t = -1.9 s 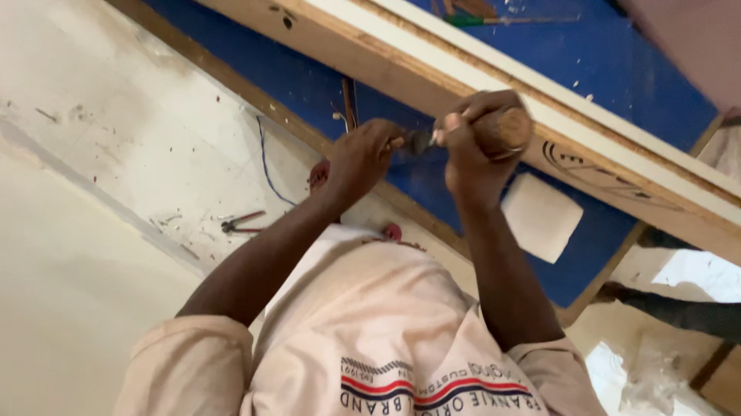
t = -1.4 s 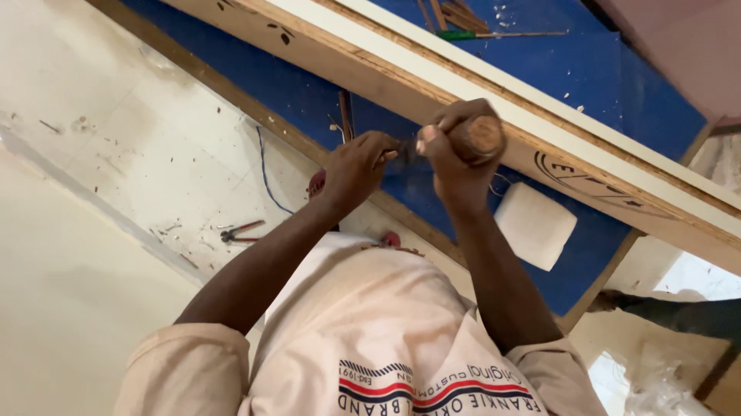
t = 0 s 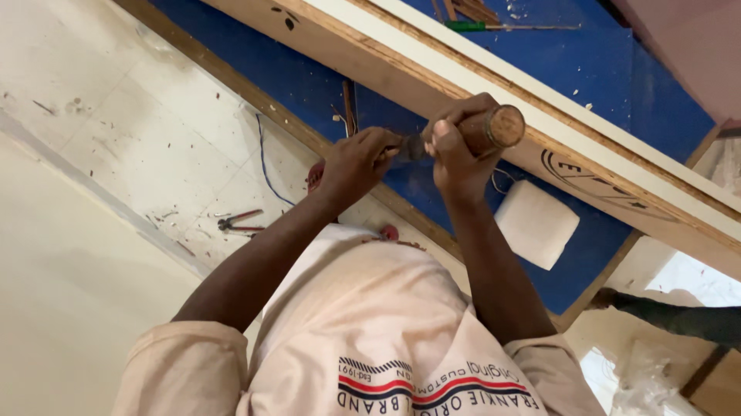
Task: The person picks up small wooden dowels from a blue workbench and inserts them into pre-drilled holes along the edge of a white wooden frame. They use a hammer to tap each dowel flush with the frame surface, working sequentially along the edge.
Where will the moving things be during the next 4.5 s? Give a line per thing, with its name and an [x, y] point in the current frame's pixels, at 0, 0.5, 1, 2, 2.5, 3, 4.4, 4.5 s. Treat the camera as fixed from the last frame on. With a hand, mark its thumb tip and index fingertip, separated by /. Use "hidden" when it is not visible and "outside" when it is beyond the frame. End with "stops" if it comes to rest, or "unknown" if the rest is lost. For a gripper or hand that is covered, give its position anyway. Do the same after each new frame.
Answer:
wooden-handled chisel: [452, 139] [435, 135] [445, 132] [452, 147] [443, 149] [444, 149] [453, 138] [456, 136]
thin brown wooden dowel: [388, 153] [391, 151] [389, 148] [396, 150] [391, 157] [395, 154] [374, 138] [377, 142]
left hand: [394, 154]/[393, 145] [395, 155]/[396, 144] [392, 148]/[388, 142] [403, 148]/[396, 145] [399, 153]/[394, 150] [402, 156]/[395, 152] [389, 141]/[371, 140] [390, 144]/[373, 142]
right hand: [440, 125]/[456, 119] [415, 126]/[430, 116] [428, 119]/[441, 117] [437, 130]/[445, 144] [436, 139]/[452, 130] [436, 142]/[448, 137] [446, 119]/[464, 114] [446, 119]/[463, 115]

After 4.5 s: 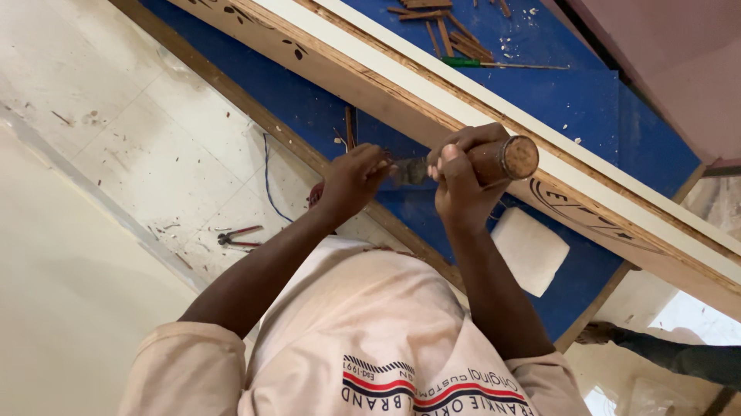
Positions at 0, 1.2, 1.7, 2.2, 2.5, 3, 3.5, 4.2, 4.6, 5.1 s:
wooden-handled chisel: [459, 164] [451, 164] [446, 167] [451, 170] [481, 175] [505, 184] [506, 183] [461, 160] [451, 162] [442, 159]
thin brown wooden dowel: [381, 164] [389, 167] [390, 172] [390, 172] [375, 158] [361, 151] [370, 158] [390, 156] stops
left hand: [394, 166]/[378, 164] [397, 163]/[383, 162] [400, 168]/[384, 166] [402, 168]/[388, 164] [364, 141]/[356, 142] [338, 135]/[332, 142] [360, 145]/[340, 153] [397, 152]/[384, 148] [396, 156]/[383, 151] [405, 160]/[382, 161]
right hand: [450, 148]/[466, 144] [443, 145]/[457, 144] [437, 148]/[451, 146] [442, 152]/[455, 149] [469, 157]/[484, 155] [494, 166]/[508, 167] [489, 164]/[508, 166] [459, 139]/[478, 136] [436, 143]/[452, 140] [429, 145]/[443, 141]

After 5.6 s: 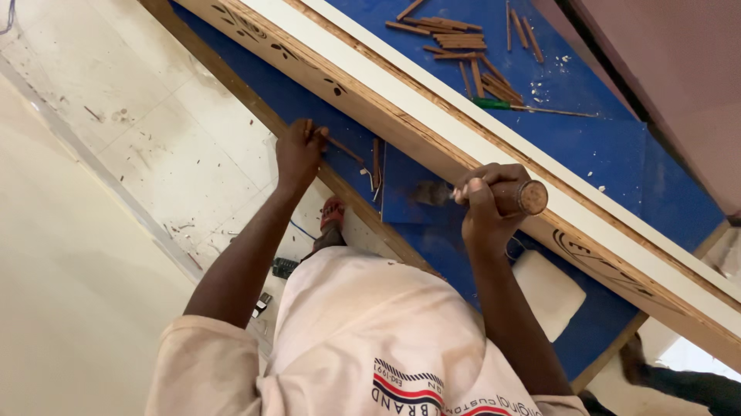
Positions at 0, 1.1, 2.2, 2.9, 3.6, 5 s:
thin brown wooden dowel: [376, 164] [391, 191] [409, 175] [414, 178] [416, 182] [415, 188]
left hand: [323, 129]/[314, 136] [380, 161]/[391, 166] [416, 174]/[413, 169] [420, 183]/[413, 179] stops
right hand: [474, 181]/[489, 179] [479, 184]/[496, 184] [476, 184]/[492, 184] [484, 182]/[501, 181] [476, 174]/[493, 173] [453, 175]/[466, 175]

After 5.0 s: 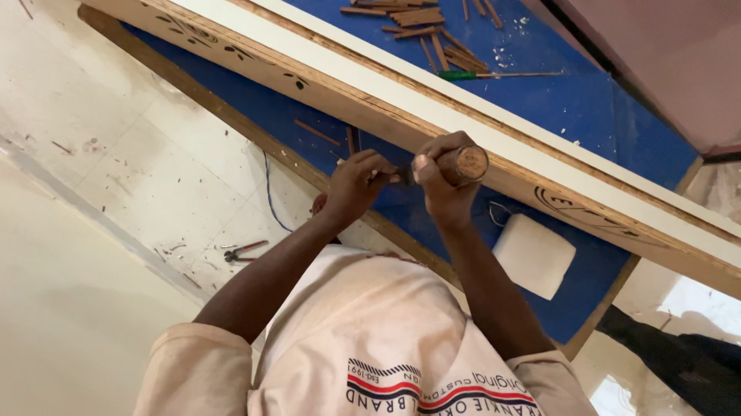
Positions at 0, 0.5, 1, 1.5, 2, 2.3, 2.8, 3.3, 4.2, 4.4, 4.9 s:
wooden-handled chisel: [437, 170] [442, 170] [448, 163] [447, 162] [447, 161] [445, 163] [453, 165] [446, 165] [446, 165] [449, 166] [443, 160]
left hand: [392, 172]/[390, 171] [390, 162]/[387, 152] [394, 170]/[393, 166] [394, 168]/[389, 164] [393, 171]/[390, 168] [395, 173]/[390, 169] [393, 174]/[389, 171] [396, 176]/[392, 171] [392, 176]/[389, 171] [394, 178]/[389, 174] [398, 178]/[403, 168]
right hand: [423, 158]/[435, 156] [434, 157]/[448, 153] [445, 143]/[456, 145] [439, 147]/[456, 145] [439, 148]/[455, 146] [438, 147]/[453, 146] [445, 151]/[463, 149] [441, 146]/[456, 146] [440, 150]/[452, 149] [442, 145]/[454, 144] [431, 144]/[442, 145]

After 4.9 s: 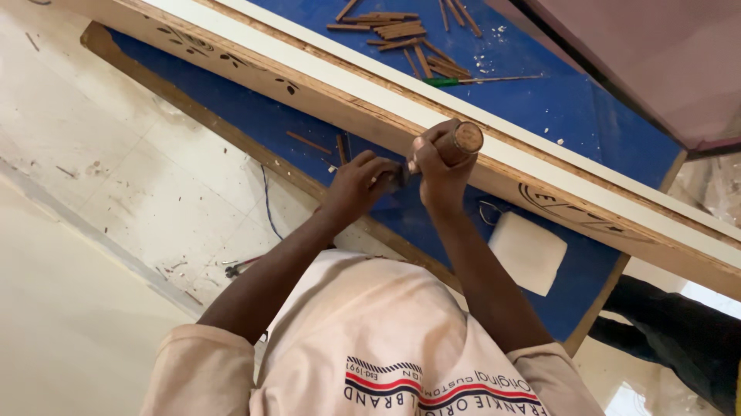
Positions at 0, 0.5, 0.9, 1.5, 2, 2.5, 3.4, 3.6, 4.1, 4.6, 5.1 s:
thin brown wooden dowel: [386, 176] [372, 165] [372, 168] stops
left hand: [390, 178]/[393, 168] [384, 169]/[378, 161] [382, 167]/[376, 164] [379, 169]/[377, 168] [380, 168]/[378, 167] [384, 168]/[381, 157] [383, 169]/[376, 164] stops
right hand: [419, 141]/[429, 142] [430, 138]/[437, 139] [443, 136]/[455, 135] [421, 142]/[435, 138] [410, 146]/[423, 145] [423, 141]/[434, 140] [434, 129]/[447, 128] [431, 127]/[444, 129] [424, 135]/[437, 134] [425, 138]/[438, 138] [415, 142]/[428, 140]

